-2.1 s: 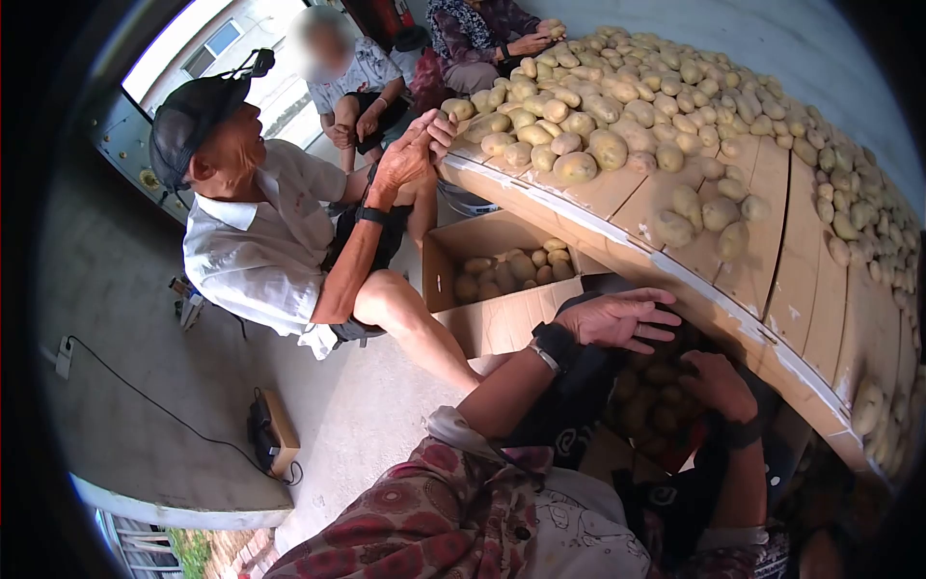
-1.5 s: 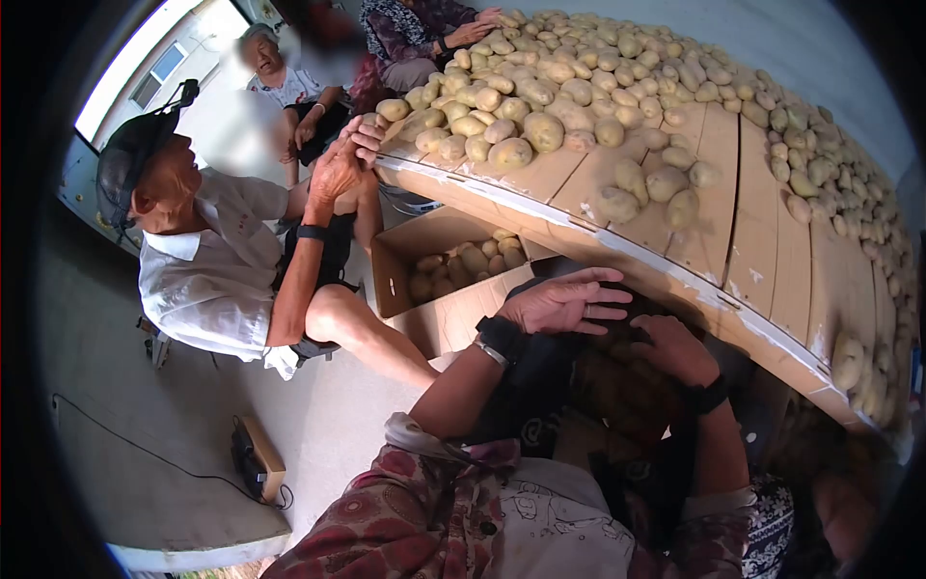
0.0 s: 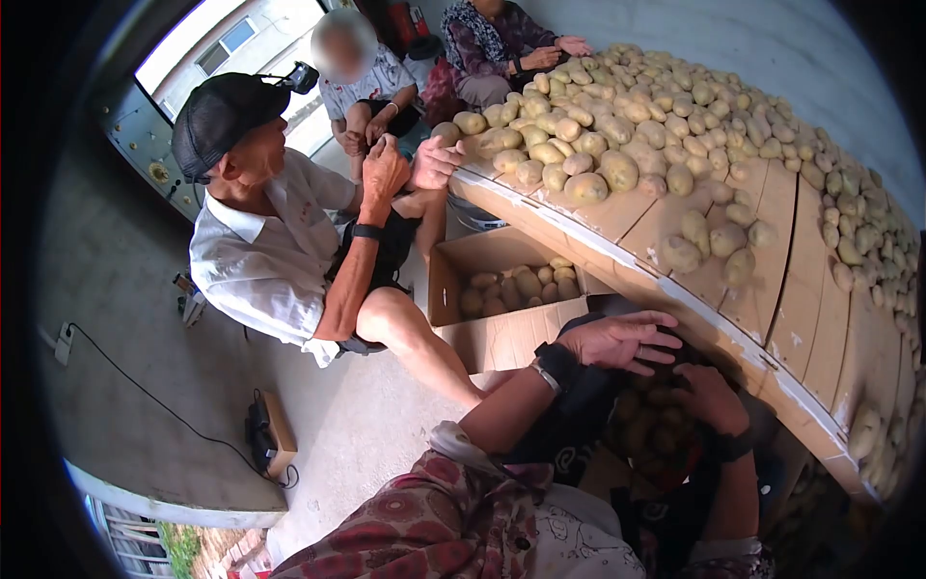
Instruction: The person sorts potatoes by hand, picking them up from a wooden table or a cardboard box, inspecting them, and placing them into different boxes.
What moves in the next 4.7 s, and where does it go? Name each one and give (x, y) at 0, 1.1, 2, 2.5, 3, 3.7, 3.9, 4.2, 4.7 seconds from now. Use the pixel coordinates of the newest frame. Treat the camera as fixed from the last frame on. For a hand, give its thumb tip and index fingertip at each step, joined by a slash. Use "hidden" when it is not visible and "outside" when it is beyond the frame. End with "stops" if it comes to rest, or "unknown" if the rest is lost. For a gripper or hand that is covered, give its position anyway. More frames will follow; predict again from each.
oval yellow potato: (680, 253) (680, 253) (680, 253) (687, 252) (676, 335) (682, 360) (684, 356) (687, 348) (684, 339)
left hand: (654, 328)/(676, 324) (653, 326)/(674, 322) (647, 283)/(649, 264) (700, 270)/(678, 236) (680, 314)/(680, 342) (690, 359)/(693, 369) (696, 349)/(699, 371) (697, 336)/(701, 360) (690, 327)/(701, 345)
right hand: (676, 396)/(680, 372) (674, 395)/(679, 371) (693, 335)/(705, 339) (737, 317)/(745, 329) (691, 345)/(704, 314) (661, 375)/(680, 341) (667, 361)/(679, 337) (672, 351)/(680, 330) (671, 341)/(676, 323)

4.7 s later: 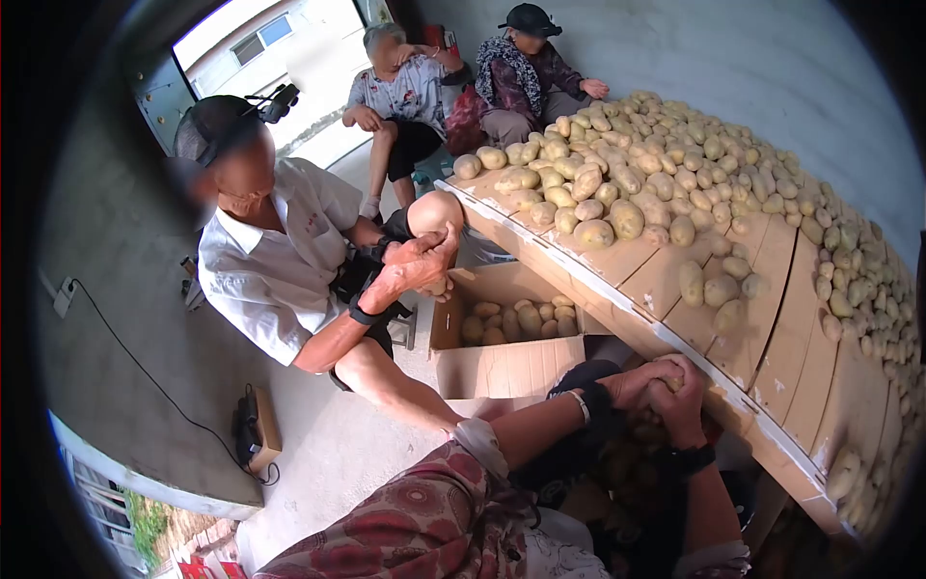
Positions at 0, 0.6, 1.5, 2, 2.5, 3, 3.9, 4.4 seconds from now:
left hand: (677, 369)/(686, 385) (669, 371)/(678, 394) (655, 386)/(661, 395) (644, 362)/(640, 387) (656, 354)/(664, 373) (661, 369)/(667, 378) (694, 355)/(693, 363) (705, 315)/(707, 316)
right hand: (658, 380)/(663, 364) (648, 383)/(659, 369) (638, 395)/(653, 365) (632, 390)/(637, 359) (650, 390)/(660, 382) (660, 389)/(667, 387) (718, 327)/(747, 308) (727, 325)/(735, 309)

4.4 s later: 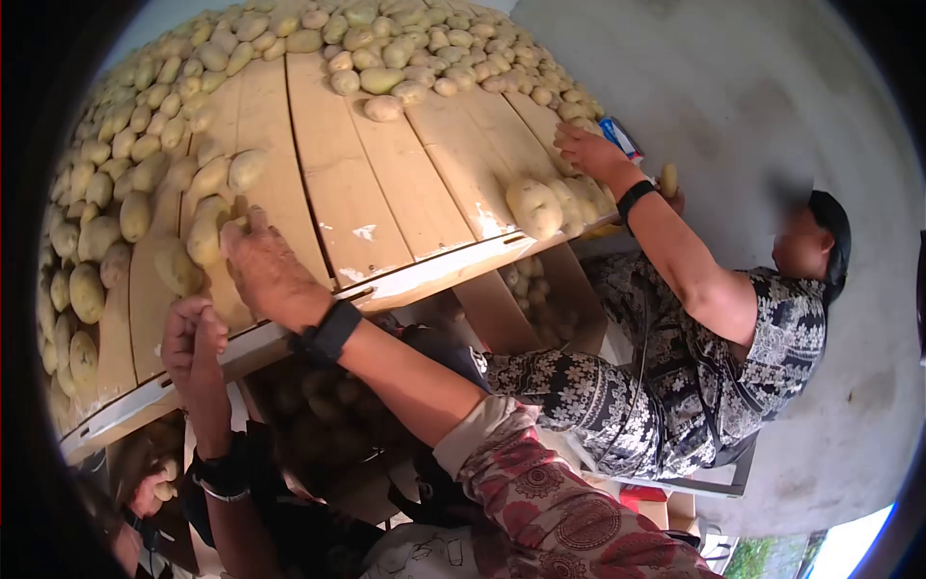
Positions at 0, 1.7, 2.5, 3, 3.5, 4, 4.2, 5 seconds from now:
oblong yellow potato: (237, 220) hidden hidden (318, 465) (327, 456) (327, 456) (327, 456) hidden
long yellow potato: (178, 266) (178, 266) (178, 266) (178, 266) (178, 266) (178, 266) (178, 266) (156, 268)
left hand: (203, 312)/(208, 308) (253, 314)/(250, 300) (190, 318)/(212, 308) (162, 330)/(183, 329) (158, 312)/(176, 309) (83, 350)/(89, 342) (95, 332)/(93, 308) (196, 284)/(180, 250)
right hand: (243, 264)/(234, 237) (249, 327)/(254, 296) (230, 330)/(215, 314) (284, 430)/(273, 422) (319, 185)/(319, 205) (321, 182)/(305, 188) (278, 202)/(267, 206) (254, 278)/(246, 272)

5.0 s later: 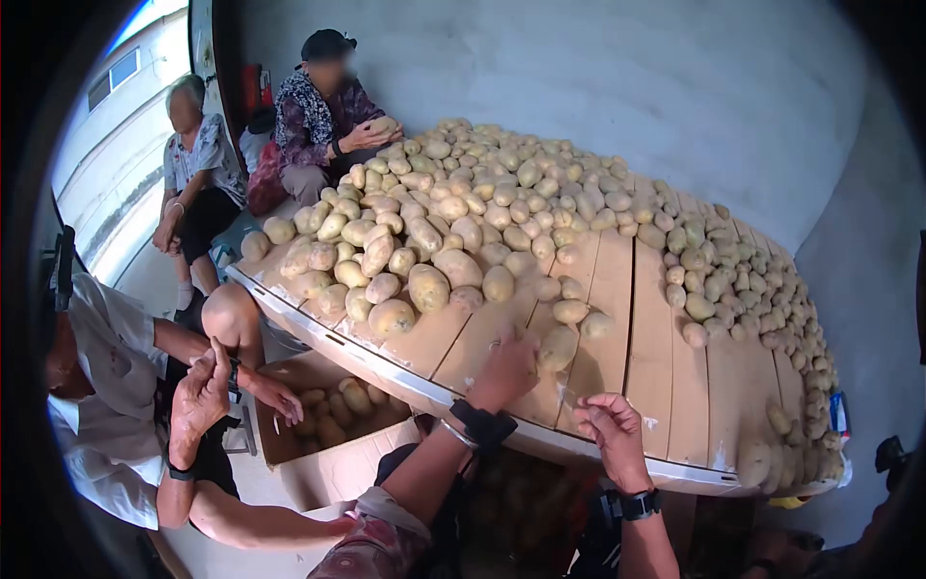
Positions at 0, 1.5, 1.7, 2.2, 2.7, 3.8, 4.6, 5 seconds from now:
large yellow potato: (557, 347) (550, 473) (522, 489) (506, 466) (502, 493) (480, 544) stops
long yellow potato: (511, 339) (496, 389) (496, 389) (496, 389) (496, 389) (493, 395) (551, 519) (571, 493)
left hand: (532, 373)/(538, 345) (481, 491)/(494, 481) (496, 486)/(522, 507) (481, 482)/(517, 466) (484, 523)/(512, 501) (451, 481)/(469, 469) (449, 476)/(469, 464) (491, 490)/(509, 478)
right hand: (593, 408)/(591, 402) (568, 463)/(530, 466) (560, 481)/(534, 482) (655, 483)/(627, 467) (551, 504)/(503, 508) (512, 437)/(520, 412) (541, 526)/(537, 507) (601, 482)/(555, 489)

